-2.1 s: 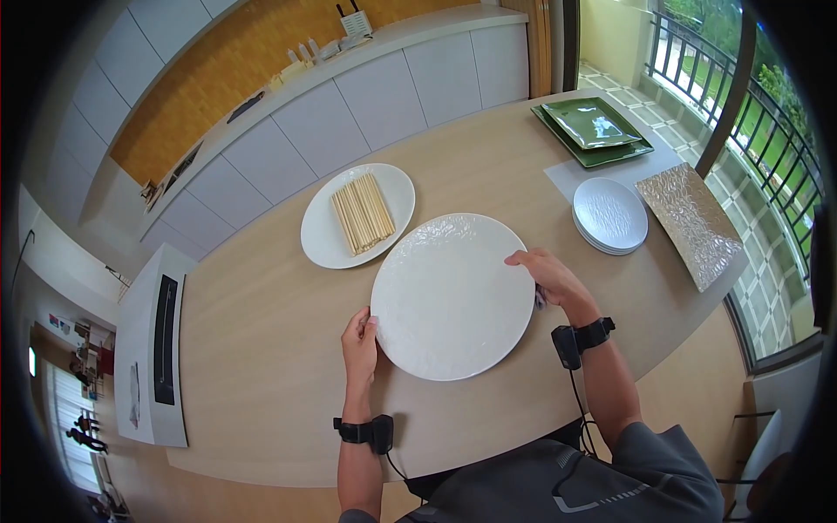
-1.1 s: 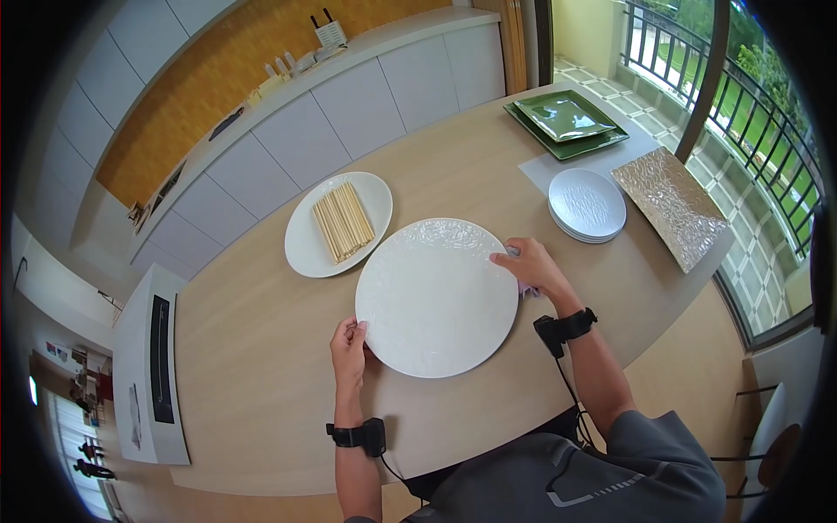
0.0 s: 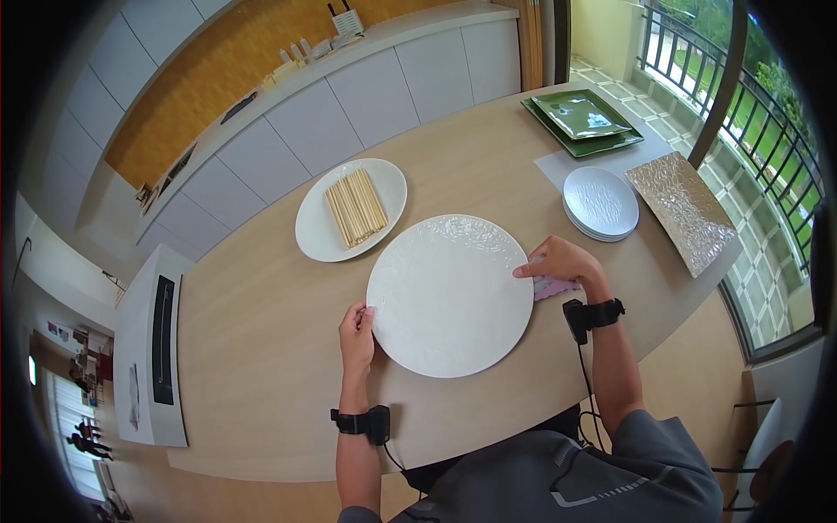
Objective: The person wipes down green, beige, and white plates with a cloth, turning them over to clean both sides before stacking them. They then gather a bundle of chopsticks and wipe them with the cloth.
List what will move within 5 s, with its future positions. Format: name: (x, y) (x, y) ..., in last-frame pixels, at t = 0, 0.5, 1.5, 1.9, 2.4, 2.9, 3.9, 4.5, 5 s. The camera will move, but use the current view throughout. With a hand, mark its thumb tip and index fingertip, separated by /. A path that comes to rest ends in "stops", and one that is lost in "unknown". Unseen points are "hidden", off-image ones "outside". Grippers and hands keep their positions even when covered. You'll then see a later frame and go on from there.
stack of small white plates: (600, 203) (600, 203) (600, 203) (600, 203) (599, 202) (589, 193) (437, 291) stops
left hand: (371, 309)/(371, 304) (371, 309)/(371, 303) (376, 281)/(367, 274) (509, 201)/(498, 193) (573, 190)/(572, 192) (560, 182)/(562, 178) (399, 302)/(401, 290) (399, 302)/(397, 296) (352, 303)/(338, 288)
right hand: (520, 276)/(534, 273) (524, 278)/(533, 275) (626, 201)/(630, 203) (624, 212)/(642, 207) (634, 212)/(638, 205) (627, 207)/(630, 198) (486, 283)/(492, 270) (496, 288)/(499, 277) (567, 288)/(556, 267)

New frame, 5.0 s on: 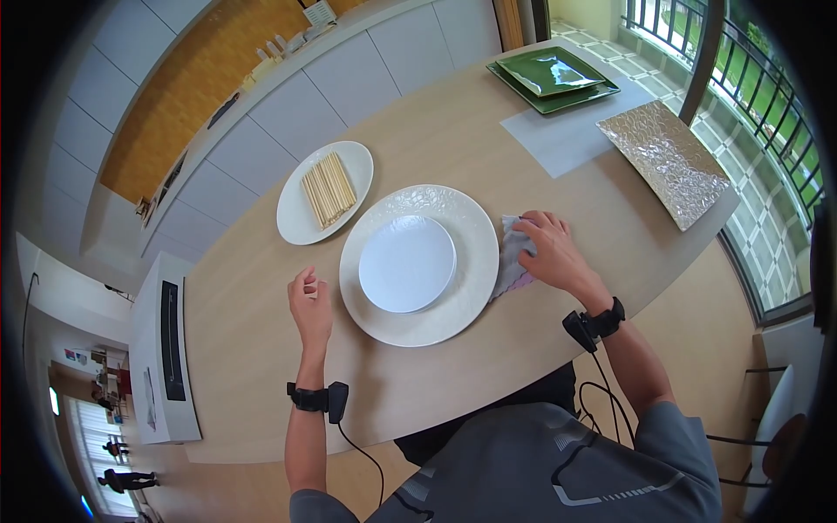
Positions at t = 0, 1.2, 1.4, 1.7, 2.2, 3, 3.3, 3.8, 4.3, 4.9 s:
large white embossed plate: (420, 265) (436, 252) (476, 224) (528, 196) (546, 180) stops
stack of small white plates: (407, 264) (422, 253) (458, 224) (511, 192) (532, 172) (541, 173) stops
gray and pink cloth: (518, 254) (542, 293) (578, 276) (618, 264) (627, 247) (630, 247) (647, 249) (504, 281) (407, 212) (389, 196)
left hand: (323, 281)/(311, 268) (363, 261)/(362, 270) (399, 224)/(396, 232) (454, 182)/(447, 191) (477, 161)/(469, 168) (487, 161)/(476, 166) (448, 159)/(444, 171) (280, 260)/(285, 263) (281, 237)/(292, 244) (287, 222)/(289, 232)
right hand: (533, 249)/(520, 227) (513, 248)/(504, 243) (555, 229)/(544, 224) (602, 209)/(594, 210) (617, 197)/(612, 199) (621, 199)/(616, 203) (649, 197)/(642, 196) (469, 232)/(463, 240) (383, 183)/(381, 198) (368, 170)/(364, 178)

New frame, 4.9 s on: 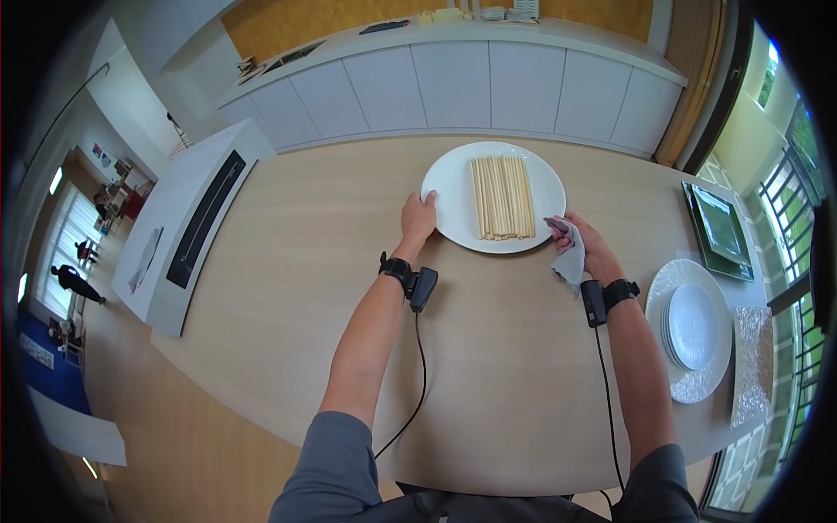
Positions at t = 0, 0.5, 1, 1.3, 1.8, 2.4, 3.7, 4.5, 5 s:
gray and pink cloth: (569, 254) (582, 352) (579, 414) (583, 427) (583, 432) (616, 386) (614, 381) (621, 367) (621, 363)
large white round plate: (493, 197) (489, 270) (490, 320) (497, 329) (500, 334) stops
bundle of wooden chopsticks: (501, 197) (499, 271) (501, 324) (508, 333) (512, 340) (513, 342) (513, 342) (511, 333) (498, 310)
left hand: (433, 192)/(424, 202) (418, 265)/(413, 278) (413, 313)/(406, 326) (419, 320)/(413, 332) (423, 324)/(415, 336) (368, 315)/(360, 322) (357, 314)/(357, 326) (534, 333)/(494, 273) (513, 315)/(489, 261)
right hand: (563, 211)/(553, 216) (567, 296)/(563, 290) (569, 356)/(568, 345) (574, 368)/(573, 356) (575, 376)/(574, 364) (617, 323)/(604, 323) (636, 337)/(622, 303) (627, 335)/(633, 304) (631, 331)/(637, 305)

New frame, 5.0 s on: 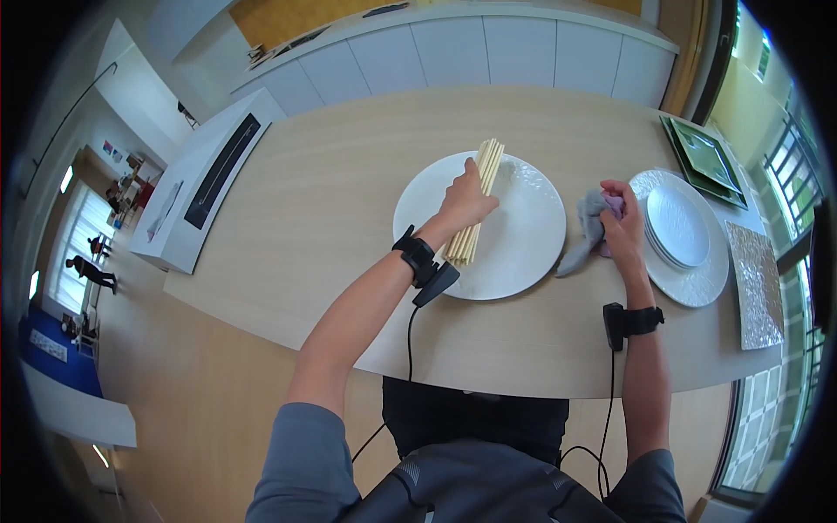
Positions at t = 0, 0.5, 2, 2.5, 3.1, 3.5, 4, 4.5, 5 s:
gray and pink cloth: (591, 224) (549, 208) (549, 208) (549, 208) (549, 208) (564, 206) (496, 137) (412, 176) (444, 155)
bundle of wooden chopsticks: (475, 200) (501, 167) (482, 168) (495, 157) (415, 167) (412, 170) (427, 175) (425, 174) (479, 154)
left hand: (488, 203)/(465, 160) (518, 180)/(493, 136) (513, 202)/(503, 181) (497, 216)/(489, 207) (452, 210)/(444, 211) (447, 207)/(439, 210) (456, 214)/(449, 214) (457, 208)/(462, 214) (486, 211)/(481, 210)
right hand: (604, 211)/(605, 186) (516, 139)/(530, 122) (449, 160)/(461, 152) (461, 146)/(465, 147) (552, 150)/(562, 147) (571, 210)/(587, 230) (572, 136)/(567, 139) (460, 166)/(450, 161) (439, 171)/(447, 160)

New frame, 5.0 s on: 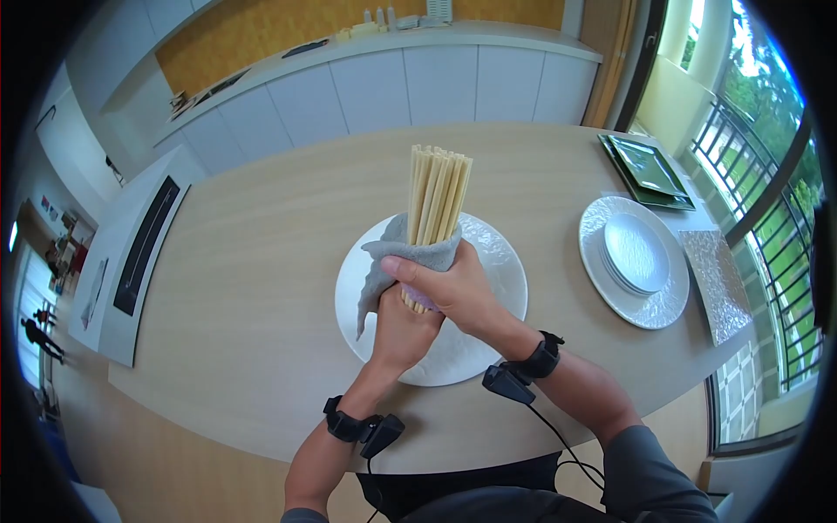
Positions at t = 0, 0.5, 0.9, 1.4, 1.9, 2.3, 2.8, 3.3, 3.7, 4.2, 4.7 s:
gray and pink cloth: (403, 260) (447, 238) (455, 232) (465, 232) (451, 245) (448, 234) (468, 221) (468, 216) (480, 212) (480, 209) (497, 207)
bundle of wooden chopsticks: (430, 229) (453, 241) (461, 237) (462, 233) (445, 241) (465, 239) (470, 244) (466, 244) (471, 258) (470, 263) (474, 250)
left hand: (445, 293)/(438, 292) (465, 314)/(458, 308) (462, 300)/(445, 298) (462, 301)/(438, 281) (448, 301)/(424, 278) (466, 321)/(451, 312) (459, 320)/(451, 304) (442, 306)/(427, 292) (452, 317)/(442, 298) (469, 351)/(461, 337) (464, 308)/(451, 292)
right hand: (391, 267)/(394, 242) (433, 231)/(427, 221) (441, 224)/(443, 215) (446, 221)/(452, 207) (430, 239)/(450, 197) (446, 223)/(440, 200) (468, 204)/(463, 192) (470, 192)/(474, 183) (496, 185)/(485, 178) (495, 183)/(477, 183) (493, 184)/(497, 174)

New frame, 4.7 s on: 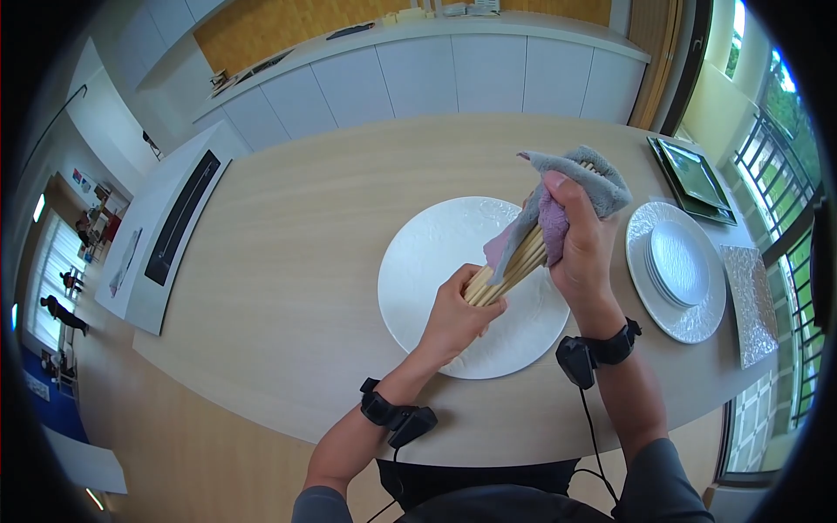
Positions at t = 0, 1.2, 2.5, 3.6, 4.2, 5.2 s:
left hand: (508, 303)/(496, 285) (501, 300)/(482, 277) (515, 329)/(505, 320) (521, 335)/(508, 328) (523, 340)/(510, 332) (522, 321)/(512, 307)
right hand: (554, 178)/(557, 168) (533, 200)/(527, 190) (550, 187)/(537, 176) (551, 182)/(542, 174) (537, 191)/(525, 180) (545, 182)/(540, 174)

